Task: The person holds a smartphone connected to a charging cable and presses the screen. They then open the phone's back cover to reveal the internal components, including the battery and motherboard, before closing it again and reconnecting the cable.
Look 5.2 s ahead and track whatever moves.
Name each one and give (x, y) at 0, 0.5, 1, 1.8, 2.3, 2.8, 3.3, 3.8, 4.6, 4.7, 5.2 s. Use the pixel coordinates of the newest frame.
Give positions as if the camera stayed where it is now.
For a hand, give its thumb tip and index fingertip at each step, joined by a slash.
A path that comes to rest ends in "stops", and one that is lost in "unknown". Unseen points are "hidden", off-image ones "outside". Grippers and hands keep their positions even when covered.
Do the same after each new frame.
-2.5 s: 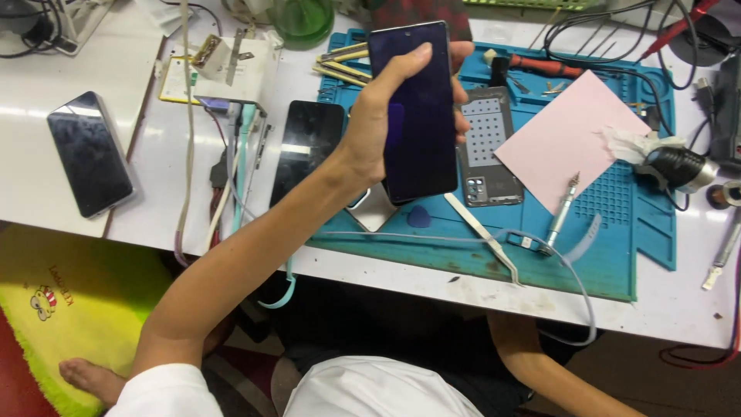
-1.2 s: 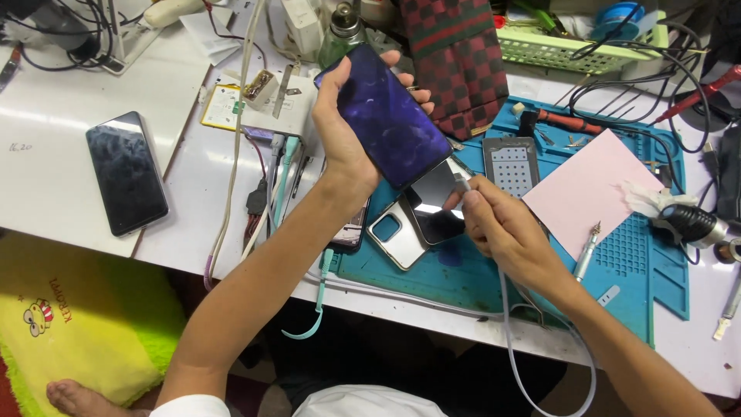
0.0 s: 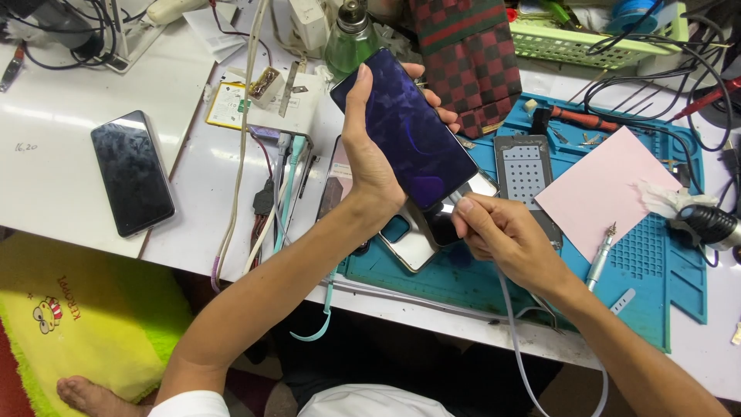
smartphone with dark purple screen: (404, 130) (440, 144) (459, 152) (449, 163) stops
white charging cable: (521, 371) (516, 361) (449, 379) stops
left hand: (366, 70)/(421, 76) (423, 79)/(476, 84) (404, 65)/(523, 103) (409, 77)/(515, 118) stops
right hand: (462, 204)/(461, 240) (482, 194)/(468, 193) (479, 216)/(442, 205) (469, 220)/(434, 219) (469, 224)/(437, 223) (473, 216)/(434, 219) (475, 214)/(441, 226) (479, 209)/(445, 233) (478, 208)/(438, 224) (480, 208)/(441, 228) (483, 207)/(437, 218)

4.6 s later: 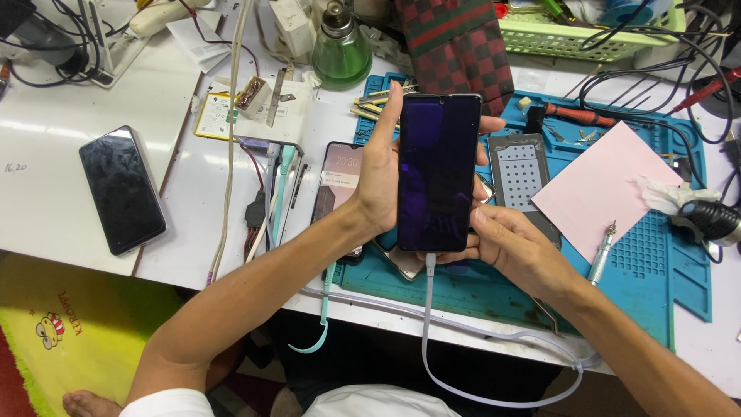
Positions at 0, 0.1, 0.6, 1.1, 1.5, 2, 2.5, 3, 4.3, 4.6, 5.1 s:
left hand: (395, 84)/(501, 125) (395, 85)/(502, 125) (391, 84)/(505, 122) (388, 84)/(506, 124) (389, 85)/(498, 133) (393, 84)/(501, 131) (394, 85)/(503, 134) (394, 85)/(500, 134) (403, 85)/(505, 142) stops
right hand: (471, 216)/(431, 232) (473, 215)/(434, 236) (476, 214)/(431, 226) (480, 213)/(433, 221) (480, 214)/(434, 221) (482, 215)/(436, 217) (481, 214)/(434, 214) (481, 214)/(434, 215) (481, 210)/(429, 221) stops

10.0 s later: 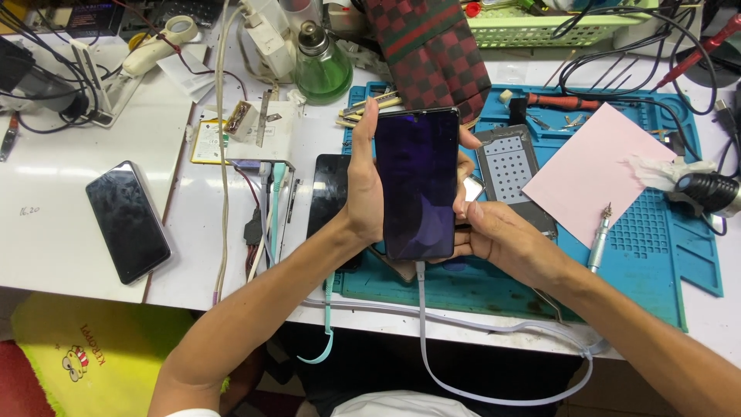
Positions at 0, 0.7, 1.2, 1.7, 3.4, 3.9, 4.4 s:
smartphone with dark purple screen: (418, 184) (418, 184) (418, 184) (417, 184) (416, 180) (421, 182) (449, 176)
left hand: (370, 101)/(474, 150) (370, 101)/(474, 151) (371, 101)/(474, 152) (370, 100)/(475, 150) (367, 97)/(475, 133) (370, 97)/(483, 138) (409, 90)/(507, 154)

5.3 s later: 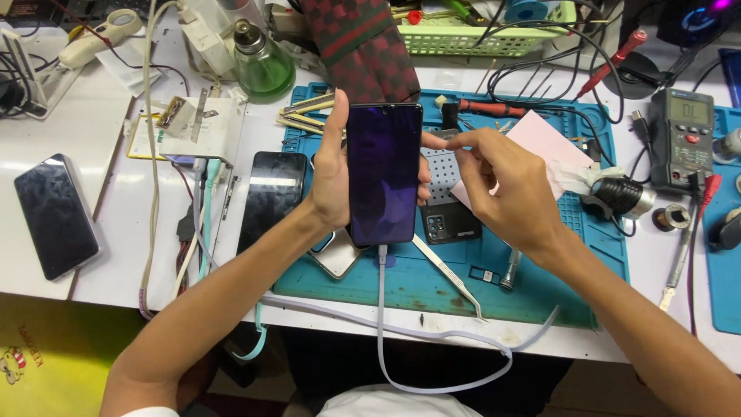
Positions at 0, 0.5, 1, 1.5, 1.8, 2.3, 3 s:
smartphone with dark purple screen: (383, 174) (378, 175) (380, 179) (387, 183) (382, 185) (376, 182) (398, 194)
dark phone back cover with dotted grey panel: (445, 186) (445, 186) (445, 186) (445, 186) (445, 186) (444, 186) (483, 149)
left hand: (341, 93)/(443, 145) (337, 96)/(431, 147) (337, 101)/(426, 151) (344, 109)/(414, 127) (342, 102)/(439, 153) (380, 142)/(375, 144) (401, 157)/(392, 147)
right hand: (464, 154)/(451, 151) (449, 196)/(448, 156) (418, 254)/(395, 194) (392, 287)/(363, 222) (505, 146)/(504, 104) (427, 199)/(461, 131) (502, 141)/(486, 118)

